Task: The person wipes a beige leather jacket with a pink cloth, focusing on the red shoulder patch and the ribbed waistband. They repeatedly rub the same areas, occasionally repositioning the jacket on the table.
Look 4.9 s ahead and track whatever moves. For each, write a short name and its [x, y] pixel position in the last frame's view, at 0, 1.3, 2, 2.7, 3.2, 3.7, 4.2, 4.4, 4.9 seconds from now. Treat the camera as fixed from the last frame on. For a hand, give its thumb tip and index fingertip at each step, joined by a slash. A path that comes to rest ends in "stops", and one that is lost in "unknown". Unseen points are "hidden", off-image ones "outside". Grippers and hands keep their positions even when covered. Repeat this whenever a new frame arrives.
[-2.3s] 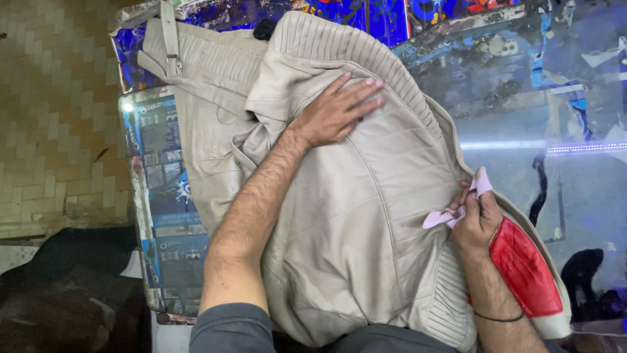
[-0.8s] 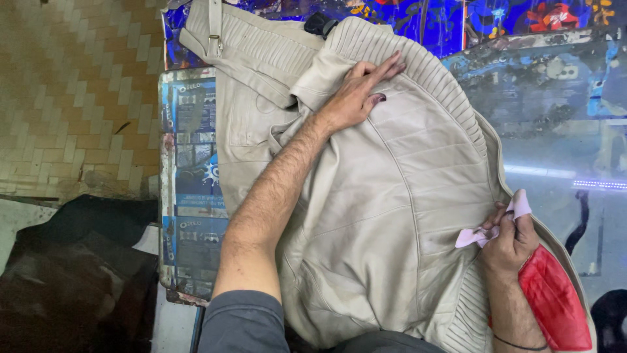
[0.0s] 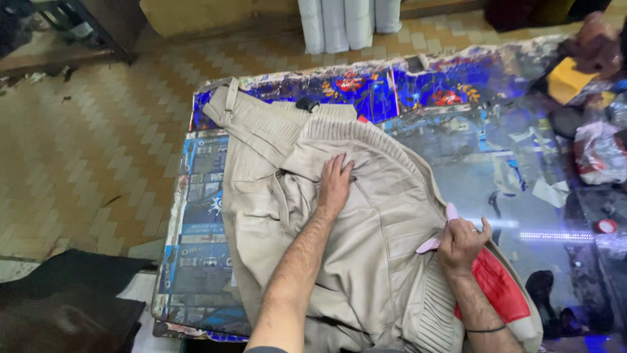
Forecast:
beige leather jacket: [348, 226] [351, 254] [349, 256] [361, 258] [367, 255] [352, 250] stops
pink cloth: [443, 226] [447, 251] [432, 268] [420, 293] [414, 295] [442, 250] [472, 252] [465, 248] [434, 214]
left hand: [353, 174]/[353, 158] [397, 269]/[402, 251] [399, 299]/[402, 276] [400, 245]/[402, 230] [400, 214]/[408, 206] [410, 258]/[407, 225] [408, 258]/[408, 239] [418, 277]/[415, 253] [428, 284]/[422, 254]
right hand: [447, 222]/[447, 217] [455, 242]/[444, 220] [439, 257]/[426, 240] [428, 295]/[413, 281] [422, 293]/[411, 283] [449, 241]/[436, 225] [481, 240]/[474, 221] [462, 223]/[447, 213] [441, 202]/[427, 195]

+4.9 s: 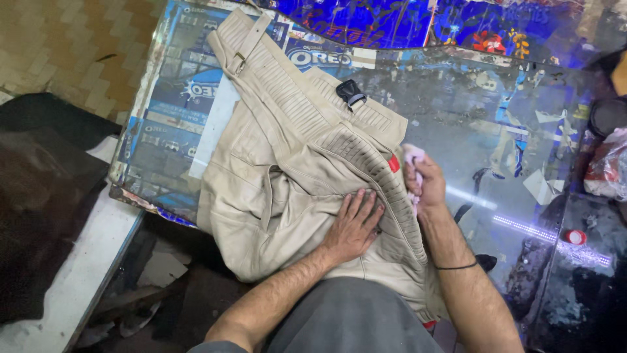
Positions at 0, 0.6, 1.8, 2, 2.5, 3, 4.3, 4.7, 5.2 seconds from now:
beige leather jacket: [318, 181] [342, 191] [341, 198] [351, 195] [340, 193] [344, 190] [339, 187] stops
pink cloth: [413, 172] [526, 178] [372, 257] [365, 259] [355, 247] [352, 244] [380, 208] [390, 207] [383, 208]
left hand: [377, 234]/[383, 206] [368, 242]/[368, 232] [385, 179]/[398, 163] [379, 178]/[367, 171] [351, 201]/[366, 173] [374, 164]/[390, 152] [355, 205]/[368, 198] [330, 243]/[337, 236] [337, 240]/[345, 228]
right hand: [425, 162]/[415, 150] [521, 183]/[522, 165] [381, 247]/[373, 236] [371, 258]/[367, 250] [357, 247]/[354, 238] [356, 242]/[352, 235] [397, 208]/[391, 187] [405, 199]/[397, 184] [399, 196]/[389, 181]

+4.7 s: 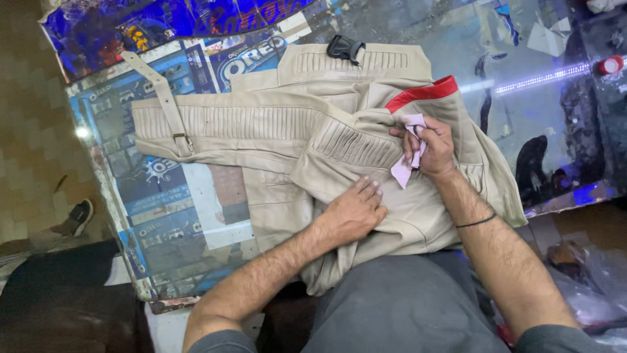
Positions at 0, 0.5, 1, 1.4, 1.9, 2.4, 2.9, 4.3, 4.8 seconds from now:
beige leather jacket: [353, 162] [350, 166] [337, 175] [341, 173] [339, 174] [338, 171] [329, 168] [349, 165] [372, 210]
pink cloth: [409, 149] [402, 154] [520, 161] [626, 96] [620, 95] [626, 87] [465, 191] [399, 191] [408, 182]
left hand: [376, 220]/[377, 208] [380, 212]/[380, 196] [379, 206]/[379, 186] [385, 209]/[383, 184] [385, 208]/[382, 184] [389, 203]/[385, 178] [383, 194]/[384, 183] [386, 204]/[382, 154] [366, 169]/[393, 146]
right hand: [419, 132]/[401, 123] [411, 134]/[392, 125] [539, 140]/[532, 120] outside/[624, 95] [621, 114]/[612, 101] [621, 104]/[614, 92] [481, 170]/[468, 151] [408, 203]/[402, 197] [414, 183]/[404, 175]

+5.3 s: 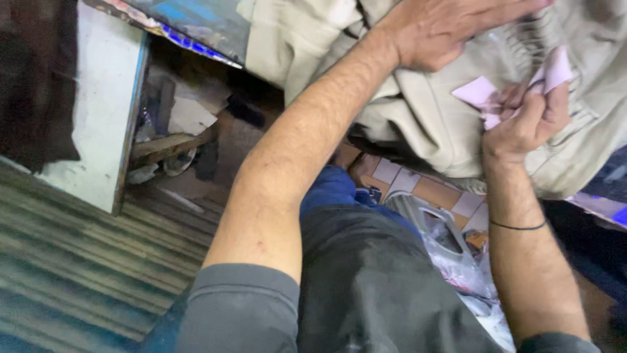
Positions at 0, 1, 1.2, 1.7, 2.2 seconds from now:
beige leather jacket: [431, 78] outside outside outside outside
pink cloth: [519, 88] [496, 76] [493, 71] [508, 66] [497, 67]
left hand: [453, 29]/outside [457, 80]/[549, 5] [458, 82]/[548, 6] [458, 80]/[546, 8] [451, 85]/[542, 13]
right hand: [532, 89]/[552, 49] [478, 99]/[486, 80] [475, 99]/[477, 82] [480, 98]/[487, 78] [471, 98]/[476, 77]

